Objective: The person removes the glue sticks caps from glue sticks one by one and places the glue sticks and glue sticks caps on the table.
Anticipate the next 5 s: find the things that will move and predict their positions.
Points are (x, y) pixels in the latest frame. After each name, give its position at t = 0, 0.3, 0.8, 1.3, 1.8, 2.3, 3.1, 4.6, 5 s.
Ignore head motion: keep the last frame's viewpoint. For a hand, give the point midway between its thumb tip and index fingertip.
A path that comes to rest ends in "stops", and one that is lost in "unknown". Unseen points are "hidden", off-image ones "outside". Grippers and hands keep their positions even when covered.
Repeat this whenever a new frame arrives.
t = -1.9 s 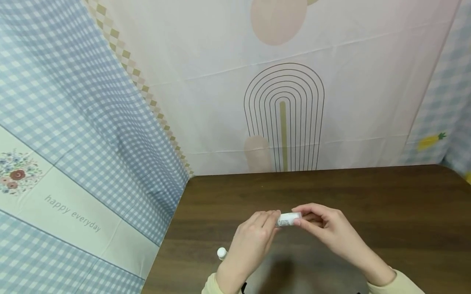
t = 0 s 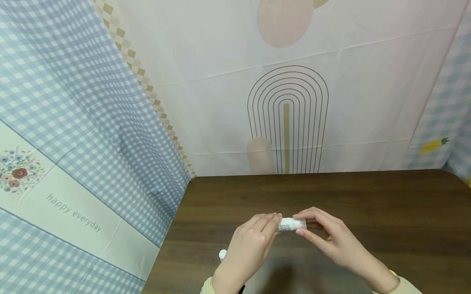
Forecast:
white glue stick: (283, 225) (284, 225) (283, 227) (283, 229) (284, 229) (283, 228) (281, 227) (278, 227) (230, 205)
translucent glue stick cap: (301, 224) (301, 224) (303, 227) (304, 228) (306, 228) (308, 223) (363, 222) (379, 247) (378, 246)
left hand: (280, 225) (282, 225) (280, 227) (281, 229) (283, 228) (281, 228) (278, 228) (278, 231) (237, 210)
right hand: (297, 226) (299, 219) (300, 228) (301, 230) (303, 228) (308, 222) (357, 223) (372, 246) (371, 246)

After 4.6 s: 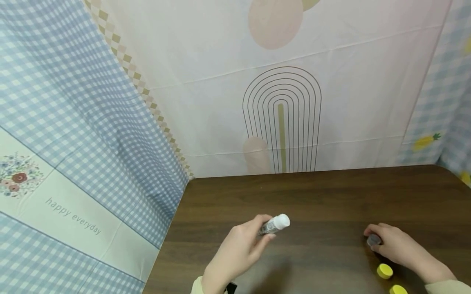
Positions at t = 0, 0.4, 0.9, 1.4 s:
white glue stick: (274, 225) (227, 204) (220, 203) (225, 213)
left hand: (274, 228) (234, 209) (226, 207) (230, 215)

